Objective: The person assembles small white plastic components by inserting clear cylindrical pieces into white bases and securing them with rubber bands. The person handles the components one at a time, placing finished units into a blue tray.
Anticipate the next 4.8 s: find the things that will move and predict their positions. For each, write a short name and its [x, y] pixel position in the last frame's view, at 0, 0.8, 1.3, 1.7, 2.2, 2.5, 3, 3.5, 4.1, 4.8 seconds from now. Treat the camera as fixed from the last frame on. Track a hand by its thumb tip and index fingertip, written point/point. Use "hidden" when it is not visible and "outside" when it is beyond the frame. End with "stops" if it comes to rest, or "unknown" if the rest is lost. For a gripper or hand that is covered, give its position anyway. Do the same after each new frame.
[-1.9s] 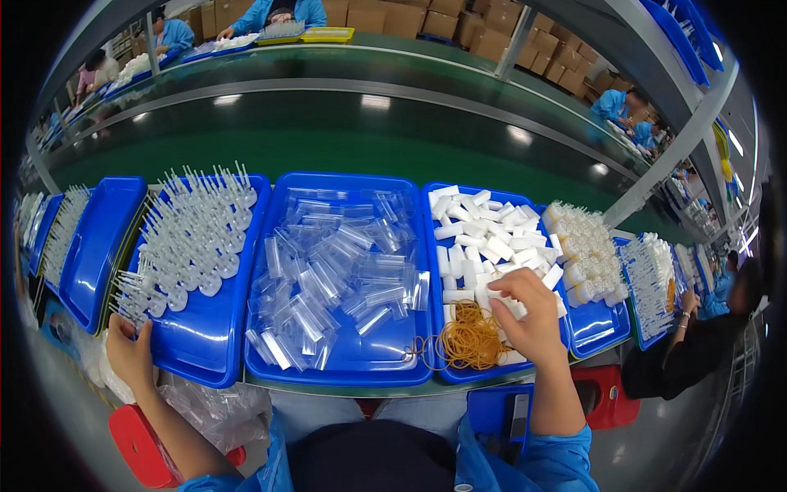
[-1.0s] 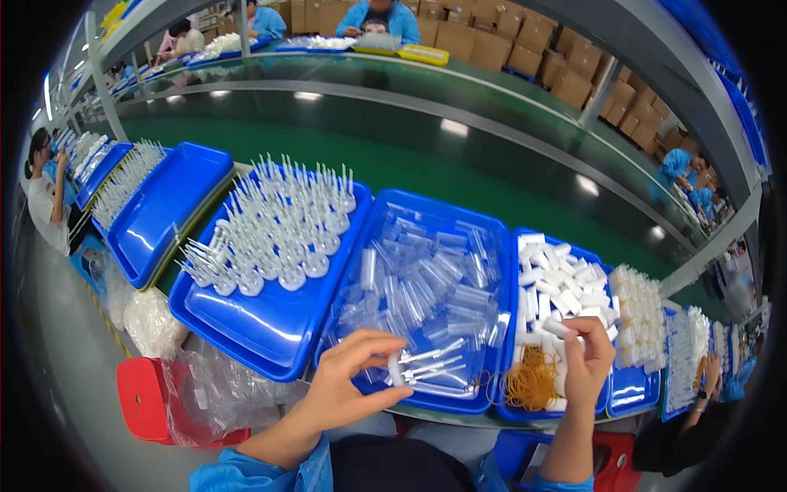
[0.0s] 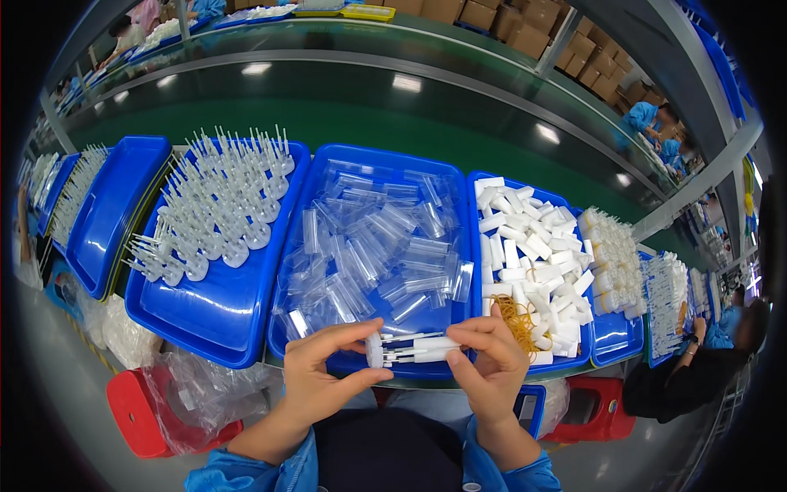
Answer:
round plastic base with pins: [386, 349] [383, 339] [374, 330] [382, 341] [383, 346] [384, 346] [390, 352] [389, 343] [379, 342] [382, 347]
white plastic sleeve: [434, 349] [396, 345] [390, 339] [399, 347] [401, 352] [403, 355] [407, 364] [401, 352] [393, 350] [400, 358]
white plastic sleeve: hidden hidden [524, 240] [466, 314] [448, 330] [446, 337] [408, 348] [399, 340] [390, 338] hidden
white plastic sleeve: hidden hidden hidden hidden hidden hidden hidden hidden [500, 273] [441, 338]
left hand: [390, 375]/[376, 324] [377, 364]/[365, 321] [371, 355]/[360, 314] [377, 363]/[368, 319] [379, 370]/[371, 325] [382, 372]/[374, 327] [389, 377]/[387, 331] [379, 364]/[376, 325] [375, 366]/[362, 323] [381, 371]/[373, 328]
right hand: [447, 355]/[450, 336] [521, 259]/[527, 248] [524, 259]/[525, 237] [467, 329]/[469, 316] [458, 333]/[458, 322] [452, 343]/[454, 328] [424, 364]/[420, 346] [522, 257]/[526, 251] [502, 290]/[497, 274] [459, 337]/[458, 332]

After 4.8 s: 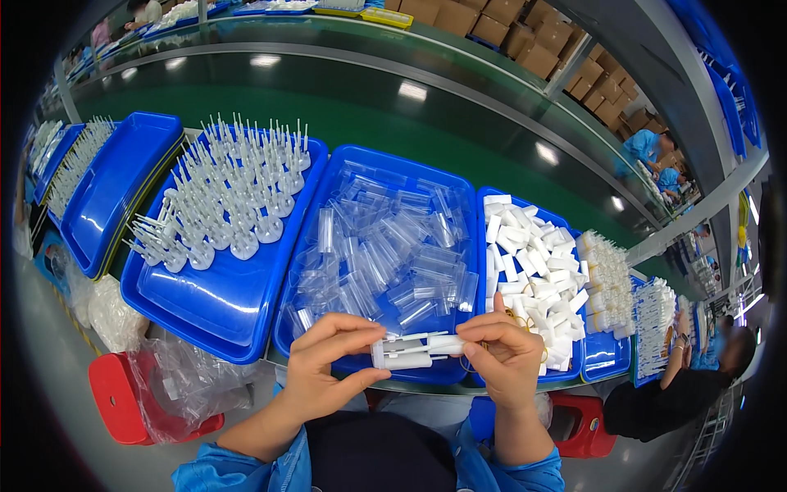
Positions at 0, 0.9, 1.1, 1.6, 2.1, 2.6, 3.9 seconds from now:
white plastic sleeve: [448, 344] [447, 347] [443, 351] [407, 351] hidden hidden hidden
white plastic sleeve: hidden hidden hidden hidden hidden [511, 266] [420, 352]
right hand: [465, 345]/[464, 340] [467, 348]/[464, 343] [462, 350]/[458, 345] [449, 347]/[451, 327] [522, 273]/[522, 266] [508, 279]/[515, 276] [429, 360]/[439, 351]

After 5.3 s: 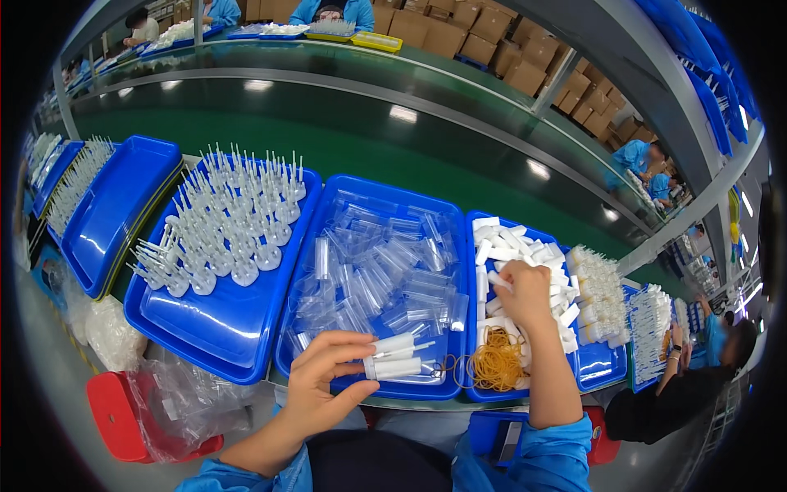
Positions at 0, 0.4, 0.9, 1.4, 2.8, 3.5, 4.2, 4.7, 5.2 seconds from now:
white plastic sleeve: [499, 280] [456, 346] [448, 356] [400, 369] hidden hidden hidden hidden hidden
clear plastic sleeve: hidden hidden hidden hidden [461, 367] [432, 369] stops
left hand: [377, 380]/[372, 348] [376, 383]/[372, 352] [378, 386]/[375, 356] [387, 392]/[385, 359] [376, 385]/[376, 355] [378, 386]/[378, 357] [384, 387]/[387, 357] [386, 389]/[391, 366] [385, 382]/[386, 354]
right hand: [499, 288]/[505, 283] [454, 356]/[463, 346] [452, 362]/[457, 357] [405, 385]/[411, 377] [479, 372]/[493, 354] [448, 378]/[465, 360] [442, 380]/[460, 364] [446, 374]/[456, 357] [447, 369]/[458, 355]

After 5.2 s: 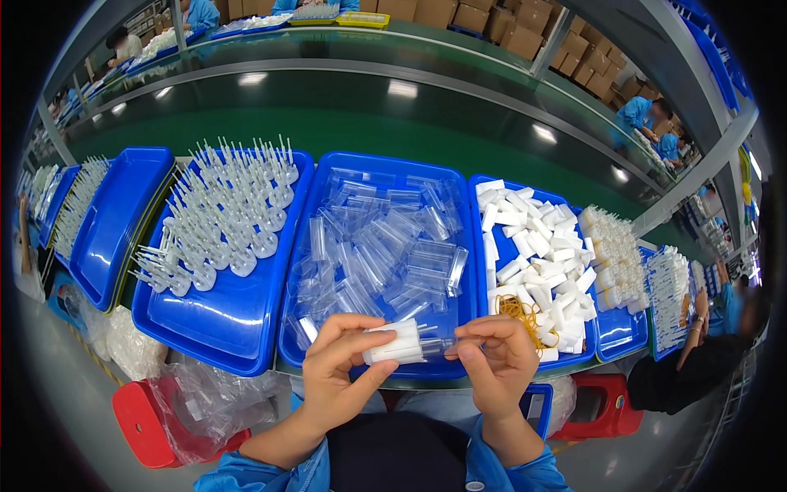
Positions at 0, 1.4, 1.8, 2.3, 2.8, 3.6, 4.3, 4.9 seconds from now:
round plastic base with pins: [389, 344] [416, 340] [400, 330] [374, 327] [390, 340] [392, 347] [399, 348] [402, 339]
clear plastic sleeve: [441, 346] [427, 329] [409, 323] hidden hidden hidden hidden hidden
clear plastic sleeve: hidden hidden hidden [463, 275] [477, 310] [449, 342] [435, 339] [409, 332]
left hand: [394, 362]/[392, 333] [411, 362]/[401, 326] [400, 349]/[385, 311] [370, 351]/[364, 310] [387, 362]/[388, 322] [393, 372]/[392, 336] [400, 375]/[406, 342] [405, 361]/[390, 321]
right hand: [458, 346]/[469, 329] [392, 361]/[450, 304] [385, 356]/[428, 300] [476, 283]/[473, 267] [488, 323]/[488, 307] [463, 341]/[467, 327] [452, 333]/[460, 314] [388, 362]/[424, 310]

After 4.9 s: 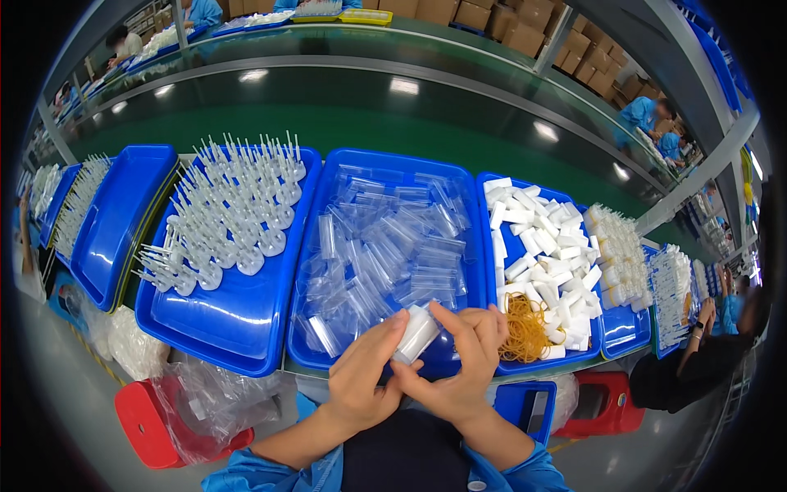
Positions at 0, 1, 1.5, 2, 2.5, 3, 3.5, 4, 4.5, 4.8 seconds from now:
round plastic base with pins: [413, 337] [389, 339] [404, 346] [404, 345] [407, 348] [404, 344] [407, 345] [409, 330] stops
clear plastic sleeve: hidden [471, 315] [474, 332] [460, 347] [457, 344] [450, 344] [453, 337] [426, 309] [430, 306] [421, 312]
left hand: [416, 359]/[402, 318] [386, 365]/[382, 322] [400, 371]/[397, 334] [400, 370]/[400, 335] [404, 376]/[411, 348] [402, 369]/[411, 343] [407, 371]/[411, 339] [408, 350]/[399, 315] [405, 350]/[387, 312] [408, 350]/[383, 310]
right hand: [399, 360]/[436, 308] [476, 327]/[477, 305] [487, 333]/[489, 317] [468, 349]/[469, 336] [467, 344]/[471, 332] [459, 343]/[462, 333] [452, 346]/[455, 327] [390, 362]/[454, 287] [397, 354]/[460, 285] [395, 355]/[460, 282]

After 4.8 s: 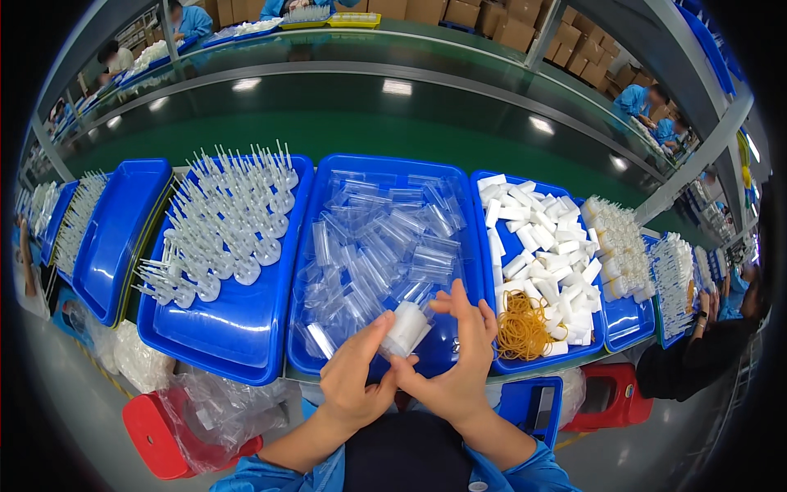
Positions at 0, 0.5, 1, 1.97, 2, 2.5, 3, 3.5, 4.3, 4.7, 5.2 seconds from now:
round plastic base with pins: [403, 332] [394, 330] [337, 319] [391, 341] [390, 341] [393, 344] [413, 334] [329, 305] [389, 344] stops
clear plastic sleeve: hidden hidden [447, 294] [448, 337] [446, 337] [432, 337] [422, 324] hidden hidden hidden hidden
clear plastic sleeve: hidden hidden hidden hidden hidden hidden hidden [363, 352] [466, 329] [458, 329] [459, 328]
left hand: [407, 354]/[379, 315] [394, 349]/[362, 310] [344, 346]/[317, 301] [394, 365]/[390, 330] [395, 366]/[391, 330] [396, 368]/[402, 343] [420, 353]/[390, 315] [342, 331]/[311, 293] [398, 376]/[383, 336] stops
right hand: [394, 359]/[456, 283] [398, 353]/[446, 285] [453, 308]/[451, 291] [454, 334]/[456, 321] [454, 334]/[456, 321] [450, 332]/[452, 316] [391, 361]/[439, 305] [390, 358]/[374, 342] [474, 333]/[476, 304] [471, 329]/[474, 309] [470, 327]/[471, 311]

